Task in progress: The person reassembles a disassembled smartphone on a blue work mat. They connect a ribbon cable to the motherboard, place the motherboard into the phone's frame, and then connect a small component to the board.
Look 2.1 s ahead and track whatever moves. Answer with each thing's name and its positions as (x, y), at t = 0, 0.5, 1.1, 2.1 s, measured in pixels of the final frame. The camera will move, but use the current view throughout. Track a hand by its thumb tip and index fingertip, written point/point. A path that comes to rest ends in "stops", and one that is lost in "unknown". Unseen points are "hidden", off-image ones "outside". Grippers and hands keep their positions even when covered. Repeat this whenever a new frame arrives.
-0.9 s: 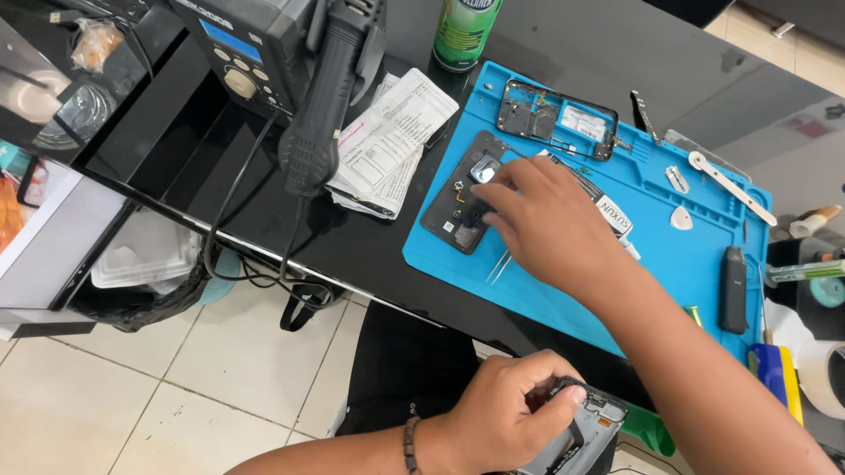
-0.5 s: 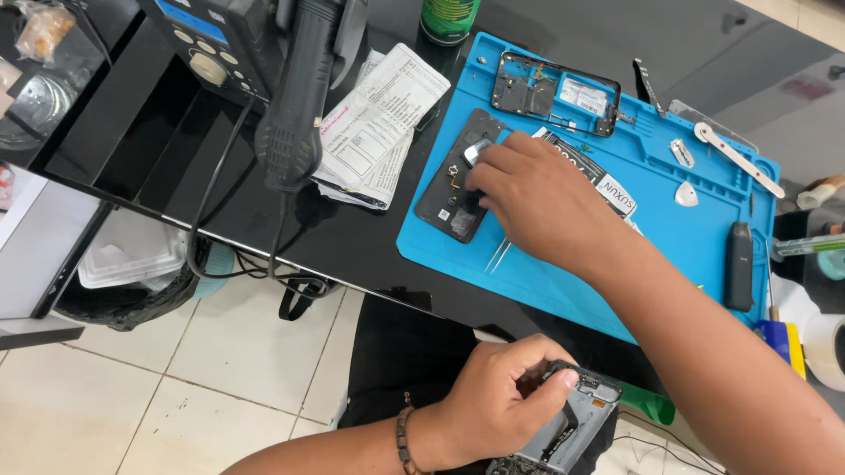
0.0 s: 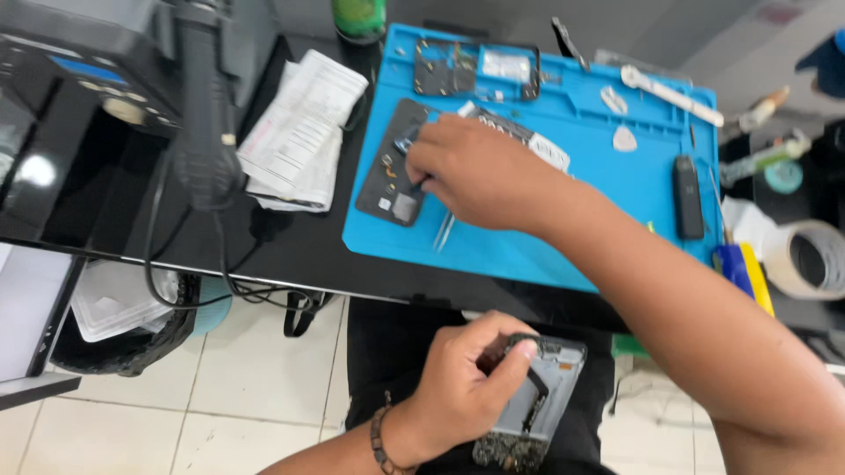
smartphone chassis with motherboard and ribbon cable: (531, 400) (570, 414) (603, 429) (525, 389)
small black phone component: (413, 181) (618, 382) (611, 375) hidden
left hand: (530, 345)/(530, 349) (562, 361)/(567, 356) (590, 374)/(591, 365) (520, 333)/(527, 335)
right hand: (427, 180)/(427, 184) (629, 390)/(649, 384) (627, 392)/(642, 387) (454, 211)/(448, 194)

